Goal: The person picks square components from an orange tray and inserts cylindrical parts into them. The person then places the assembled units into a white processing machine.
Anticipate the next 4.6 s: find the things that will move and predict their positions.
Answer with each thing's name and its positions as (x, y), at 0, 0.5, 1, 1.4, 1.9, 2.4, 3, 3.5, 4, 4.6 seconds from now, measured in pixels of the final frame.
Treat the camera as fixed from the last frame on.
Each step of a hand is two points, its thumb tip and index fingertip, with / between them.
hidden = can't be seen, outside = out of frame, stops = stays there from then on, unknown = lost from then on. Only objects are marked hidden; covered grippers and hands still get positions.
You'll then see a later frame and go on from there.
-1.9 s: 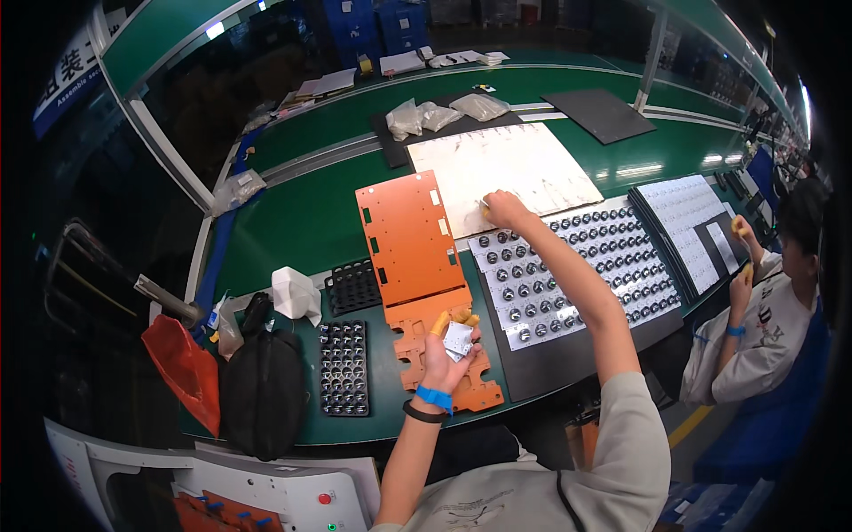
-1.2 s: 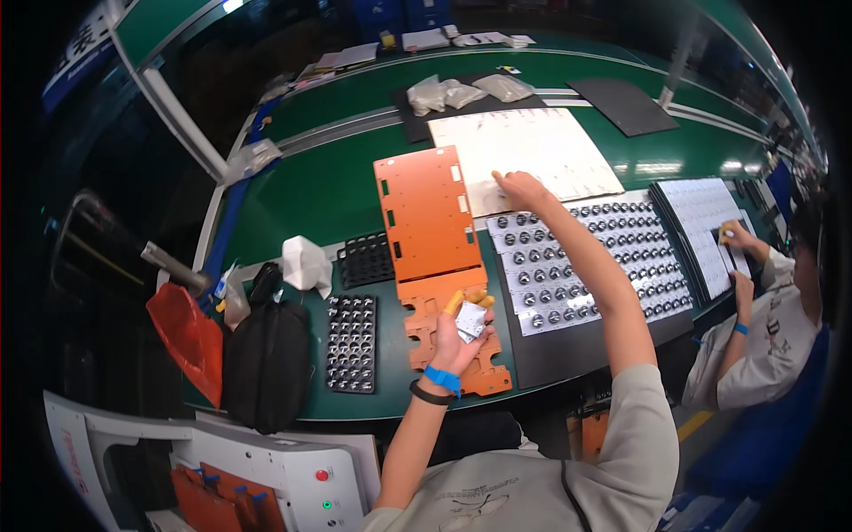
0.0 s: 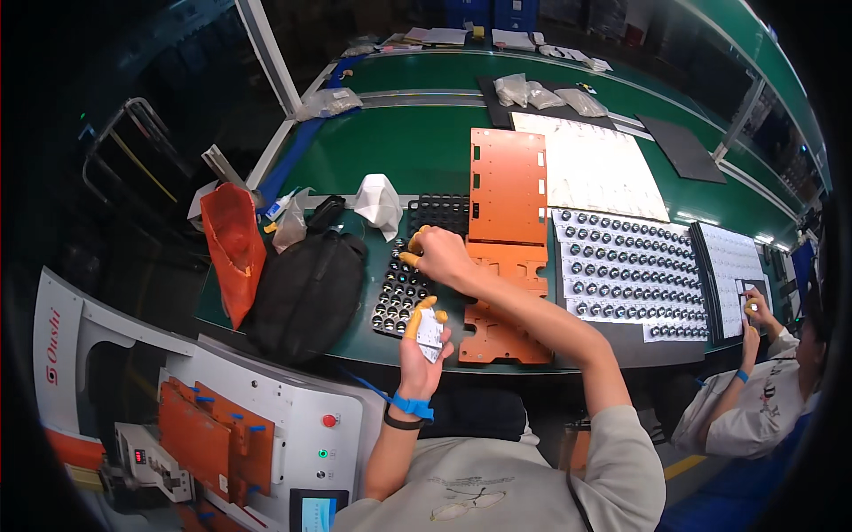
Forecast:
stack of white square plates: (430, 334) (418, 337) (438, 341) (451, 347) (450, 352) (454, 356) (461, 352) (472, 359) (472, 354) (480, 354)
white square plate: hidden hidden (441, 308) (453, 316) (462, 327) (464, 330) (471, 322) (475, 329) (483, 321) (494, 321)
black cylindrical part: hidden hidden (453, 305) (472, 329) (477, 330) (474, 327) (482, 325) (484, 333) (488, 328) (500, 322)
left hand: (417, 314)/(432, 300) (409, 329)/(419, 302) (425, 306)/(447, 287) (439, 316)/(454, 291) (441, 316)/(465, 306) (445, 321)/(464, 310) (457, 315)/(465, 298) (469, 327)/(472, 306) (469, 319)/(475, 302) (472, 318)/(485, 304)
right hand: (406, 257)/(418, 249) (403, 251)/(415, 245) (460, 314)/(459, 293) (479, 337)/(476, 317) (481, 338)/(483, 318) (478, 334)/(482, 320) (488, 333)/(494, 316) (494, 342)/(494, 329) (490, 347)/(503, 328) (501, 337)/(509, 308)

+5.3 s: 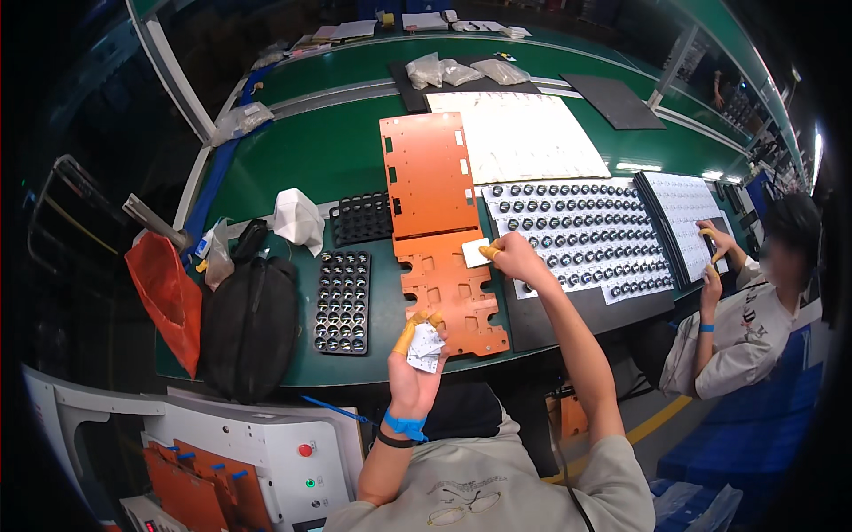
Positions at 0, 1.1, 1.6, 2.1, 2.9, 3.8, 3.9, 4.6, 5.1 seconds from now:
stack of white square plates: (425, 348) (369, 378) (378, 372) (401, 373) (435, 362) (426, 341) (428, 348) (434, 348) (430, 337)
white square plate: hidden hidden (375, 347) (395, 349) (437, 327) (477, 290) stops
black cylindrical part: hidden hidden (338, 263) (412, 342) (446, 323) hidden hidden hidden hidden
black plastic tray with round holes: (342, 303) (342, 303) (342, 303) (342, 303) (342, 303) (342, 303) (342, 303) (320, 297) (358, 219)
left hand: (408, 327)/(423, 312) (345, 359)/(360, 340) (349, 343)/(373, 322) (389, 355)/(391, 320) (419, 323)/(432, 303) (412, 315)/(432, 316) (414, 313)/(435, 318) (428, 315)/(450, 323) (424, 311)/(447, 321)
right hand: (484, 250)/(498, 262) (329, 264)/(335, 250) (339, 276)/(336, 255) (425, 353)/(413, 328) (456, 334)/(452, 308) (443, 286)/(442, 279) (378, 297)/(361, 283) (366, 306)/(305, 288) (373, 232)/(369, 193)

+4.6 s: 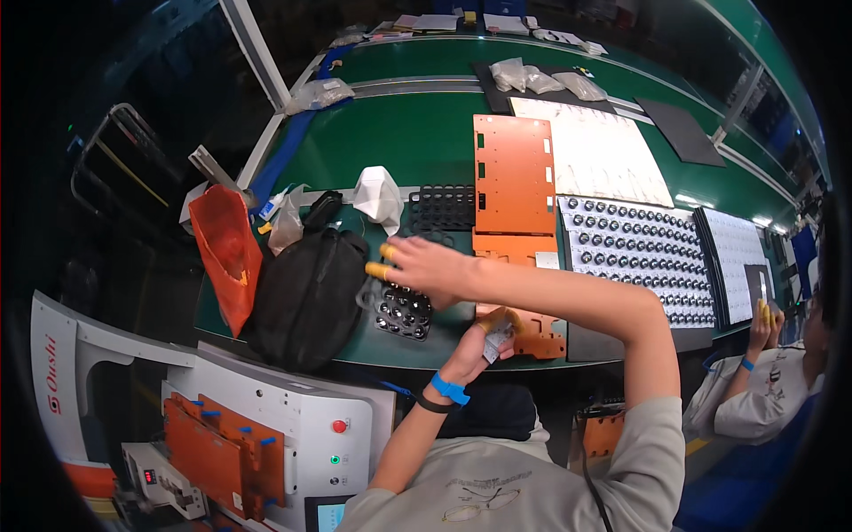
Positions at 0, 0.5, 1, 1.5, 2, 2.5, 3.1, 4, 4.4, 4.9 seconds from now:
stack of white square plates: (495, 344) (494, 333) (439, 366) (401, 379) (414, 377) (501, 328) (533, 329) (482, 359) (470, 367) (467, 369)
white square plate: hidden hidden hidden (400, 359) (412, 348) (524, 321) (553, 327) stops
black cylindrical part: hidden hidden hidden hidden (455, 318) (531, 326) (556, 335) hidden hidden hidden
black plastic tray with round holes: (393, 277) (436, 207) (444, 206) stops
left hand: (496, 311)/(515, 322) (493, 307)/(513, 320) (429, 344)/(445, 331) (381, 351)/(400, 332) (389, 341)/(409, 316) (514, 322)/(518, 302) (548, 326)/(547, 313) (468, 335)/(490, 321) (448, 341)/(473, 337) (444, 346)/(471, 339)
right hand: (434, 293)/(377, 265) (449, 222)/(450, 183) (442, 270)/(451, 258) (433, 329)/(434, 324) (458, 326)/(469, 316) (538, 340)/(541, 314) (565, 351)/(568, 322) (561, 322)/(575, 338) stops

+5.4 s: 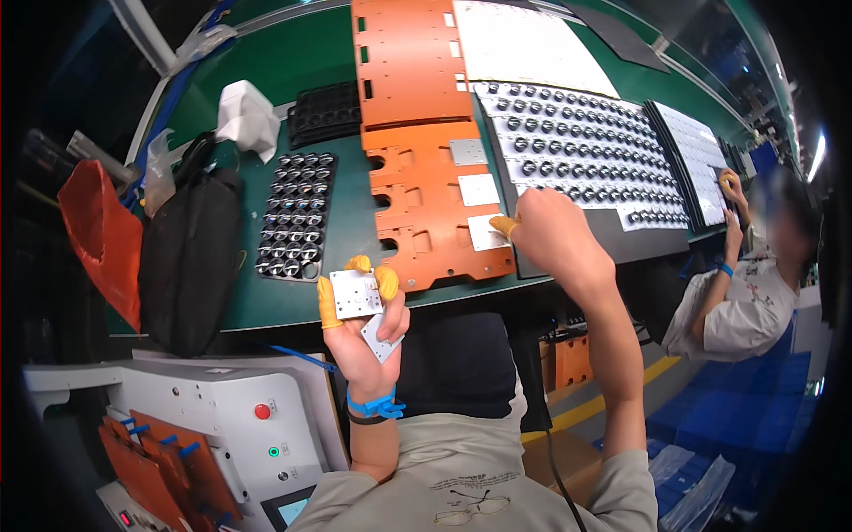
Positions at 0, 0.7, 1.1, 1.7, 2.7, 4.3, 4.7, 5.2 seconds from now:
stack of white square plates: (374, 330) (300, 336) (299, 345) (336, 330) (393, 335) (370, 323) (342, 296) (335, 309)
white square plate: (355, 294) (268, 299) (272, 303) (339, 307) (409, 304) (414, 285) (378, 263) (397, 248)
black cylindrical part: hidden hidden (309, 268) (364, 304) hidden hidden hidden hidden
left hand: (328, 281)/(367, 265) (250, 298)/(280, 264) (255, 306)/(277, 267) (360, 322)/(339, 285) (429, 310)/(401, 259) (399, 300)/(391, 293) (368, 270)/(357, 271) (381, 252)/(366, 255)
right hand: (500, 222)/(523, 231) (339, 253)/(342, 246) (320, 279)/(319, 256) (381, 317)/(373, 291) (412, 317)/(419, 305) (407, 295)/(406, 274) (448, 266)/(440, 245) (474, 263)/(471, 236)

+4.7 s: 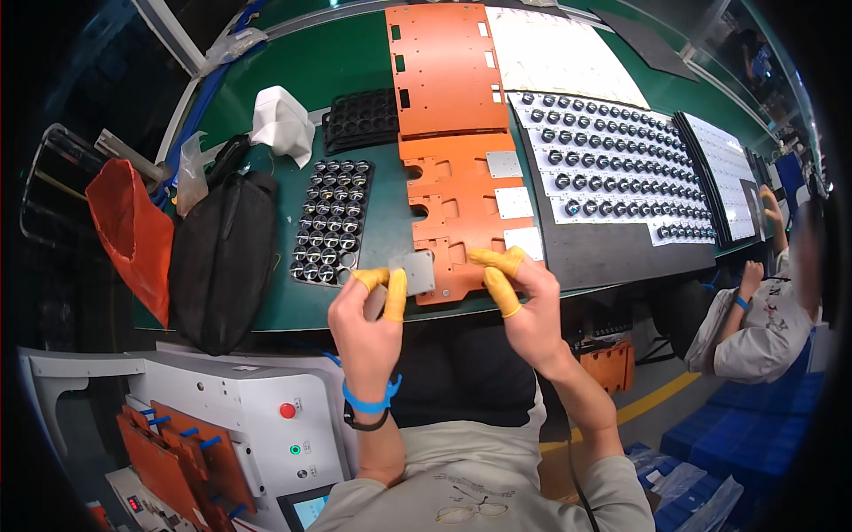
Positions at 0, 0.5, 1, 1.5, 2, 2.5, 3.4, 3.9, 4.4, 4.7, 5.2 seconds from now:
stack of white square plates: (375, 303) (367, 316) (360, 328) (352, 341) (360, 328) (367, 340) hidden hidden hidden hidden hidden
white square plate: (413, 273) (431, 258) stops
white square plate: hidden hidden hidden (312, 327) (321, 321) (351, 320) (363, 331) (372, 334) (420, 325) (460, 331) (470, 267)
black cylindrical part: hidden hidden hidden hidden (359, 270) (382, 323) (395, 335) (401, 330) hidden hidden hidden
left hand: (401, 279)/(390, 279) (415, 261)/(399, 262) (397, 298)/(387, 288) (326, 349)/(338, 280) (337, 328)/(340, 271) (346, 302)/(369, 254) (352, 302)/(373, 275) (362, 311)/(368, 285) (450, 305)/(442, 294) (468, 311)/(486, 294) (457, 288)/(455, 276)
right hand: (481, 278)/(474, 257) (506, 276)/(504, 249) (400, 258)/(399, 242) (356, 245)/(371, 235) (365, 288)/(383, 265) (404, 336)/(385, 310) (412, 348)/(393, 320) (418, 349)/(405, 314) (441, 333)/(440, 300) (453, 322)/(445, 292) (463, 274)/(466, 259)

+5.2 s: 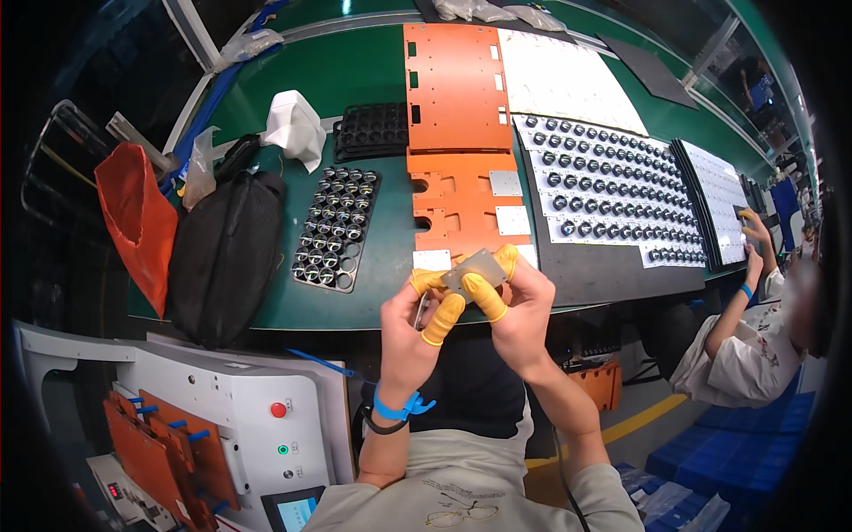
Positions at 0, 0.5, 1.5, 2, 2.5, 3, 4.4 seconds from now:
stack of white square plates: hidden hidden hidden (344, 321) (326, 320) (344, 312) (391, 327)
white square plate: (474, 274) (414, 230) (430, 222) (420, 227) stops
black cylindrical part: hidden hidden hidden hidden hidden (358, 250) (402, 323)
left hand: (457, 296)/(455, 285) (402, 232)/(387, 241) (421, 223)/(402, 232) (351, 339)/(350, 279) (310, 322)/(327, 282) (337, 337)/(324, 277) (416, 345)/(372, 306)
right hand: (464, 283)/(467, 270) (483, 283)/(483, 250) (447, 308)/(439, 279) (400, 254)/(401, 230) (370, 234)/(376, 229) (371, 263)/(377, 243) (421, 338)/(406, 306)

